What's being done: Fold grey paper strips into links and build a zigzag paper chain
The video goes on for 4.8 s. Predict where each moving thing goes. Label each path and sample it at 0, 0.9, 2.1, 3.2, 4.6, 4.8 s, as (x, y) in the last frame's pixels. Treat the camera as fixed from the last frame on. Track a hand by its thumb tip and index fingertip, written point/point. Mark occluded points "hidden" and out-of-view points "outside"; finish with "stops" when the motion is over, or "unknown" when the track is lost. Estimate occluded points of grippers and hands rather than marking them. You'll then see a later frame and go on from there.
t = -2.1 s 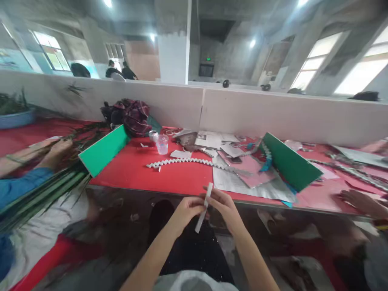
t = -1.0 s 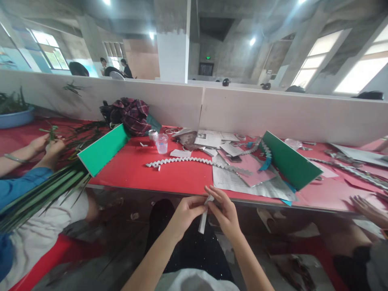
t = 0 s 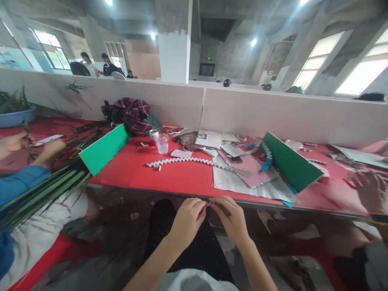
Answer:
narrow folded grey paper strip: (209, 204) (206, 208) (200, 199) (203, 205) stops
left hand: (205, 208)/(209, 206) (202, 211)/(207, 213) (201, 195)/(204, 198) (209, 207)/(201, 206) (207, 204)/(203, 202) (207, 205)/(202, 201)
right hand: (214, 205)/(209, 201) (213, 206)/(208, 208) (210, 211)/(201, 211) (214, 206)/(211, 207) (215, 207)/(216, 212) (214, 210)/(211, 207)

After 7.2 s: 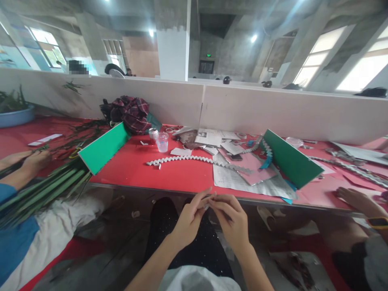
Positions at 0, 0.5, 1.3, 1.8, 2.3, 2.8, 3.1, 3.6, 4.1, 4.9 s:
narrow folded grey paper strip: (207, 204) (206, 205) (206, 208) (199, 205) (196, 204) (188, 202) (160, 168) stops
left hand: (207, 207)/(211, 190) (208, 207)/(206, 185) (207, 208)/(205, 210) (200, 204)/(199, 206) (196, 203)/(197, 205) (187, 198)/(190, 199) (169, 174)/(165, 165) (173, 190)/(171, 179) stops
right hand: (215, 206)/(209, 204) (215, 208)/(206, 204) (213, 209)/(208, 210) (205, 205)/(201, 207) (200, 205)/(197, 209) (204, 207)/(199, 206) (206, 206)/(201, 207) (228, 192)/(227, 185) (238, 184)/(239, 178) (238, 184)/(239, 178)

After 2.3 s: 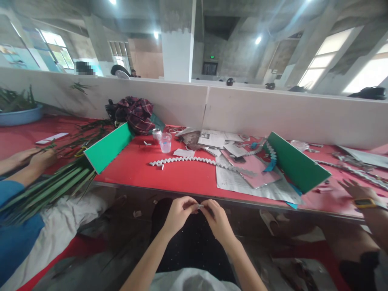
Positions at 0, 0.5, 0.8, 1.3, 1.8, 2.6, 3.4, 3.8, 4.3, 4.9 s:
narrow folded grey paper strip: (199, 206) (191, 203) (163, 169) stops
left hand: (200, 205)/(200, 207) (190, 200)/(193, 201) (172, 175)/(169, 166) (176, 191)/(174, 180) (176, 191)/(173, 180) (176, 191)/(173, 180) (208, 153)/(209, 156) stops
right hand: (203, 207)/(201, 211) (207, 210)/(203, 208) (210, 209)/(205, 209) (231, 194)/(230, 188) (241, 186)/(242, 180) (241, 187)/(242, 181) (229, 151)/(232, 151) (234, 153)/(233, 154) (236, 151)/(236, 153) (239, 149)/(240, 154)

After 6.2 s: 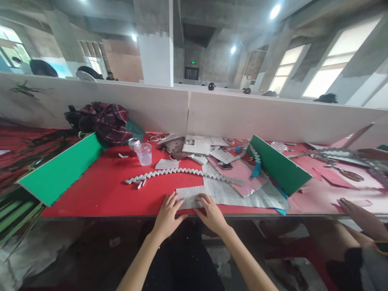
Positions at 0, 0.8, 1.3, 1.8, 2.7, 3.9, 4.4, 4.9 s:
left hand: (186, 214)/(186, 199) (183, 211)/(184, 210) (181, 206)/(181, 207) (182, 198)/(183, 199) (180, 196)/(180, 192) (180, 194)/(182, 193) (188, 200)/(191, 204) (188, 203)/(191, 202)
right hand: (197, 209)/(194, 201) (209, 217)/(204, 211) (210, 200)/(209, 200) (210, 198)/(209, 198) (208, 195)/(208, 196) (208, 195)/(208, 196) (208, 196)/(208, 197) (198, 204)/(191, 195)

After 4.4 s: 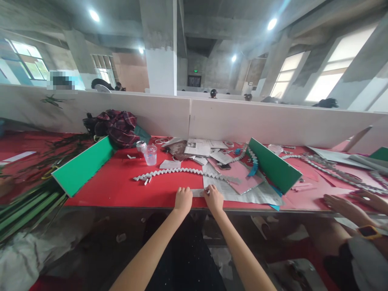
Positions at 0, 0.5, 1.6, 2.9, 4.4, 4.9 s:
left hand: (188, 193)/(191, 197) (188, 196)/(191, 196) (188, 198)/(190, 194) (178, 208)/(185, 195) (188, 182)/(189, 184) (184, 203)/(186, 205)
right hand: (206, 191)/(207, 192) (196, 197)/(191, 189) (192, 211)/(190, 198) (210, 203)/(207, 196) (205, 181)/(205, 184) (203, 204)/(201, 205)

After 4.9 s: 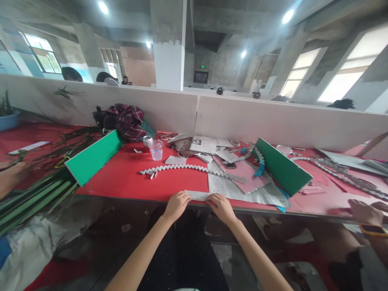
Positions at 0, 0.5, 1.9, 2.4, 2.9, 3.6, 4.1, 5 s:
left hand: (190, 198)/(192, 200) (190, 196)/(191, 197) (193, 196)/(196, 197) (193, 209)/(198, 192) (189, 207)/(194, 194) (193, 200)/(194, 202) (191, 204)/(192, 206) (191, 197)/(193, 199)
right hand: (209, 201)/(207, 201) (210, 198)/(208, 199) (209, 193)/(208, 192) (205, 199)/(201, 195) (212, 203)/(207, 197) (205, 203)/(203, 203) (204, 203)/(202, 203) (202, 199)/(199, 200)

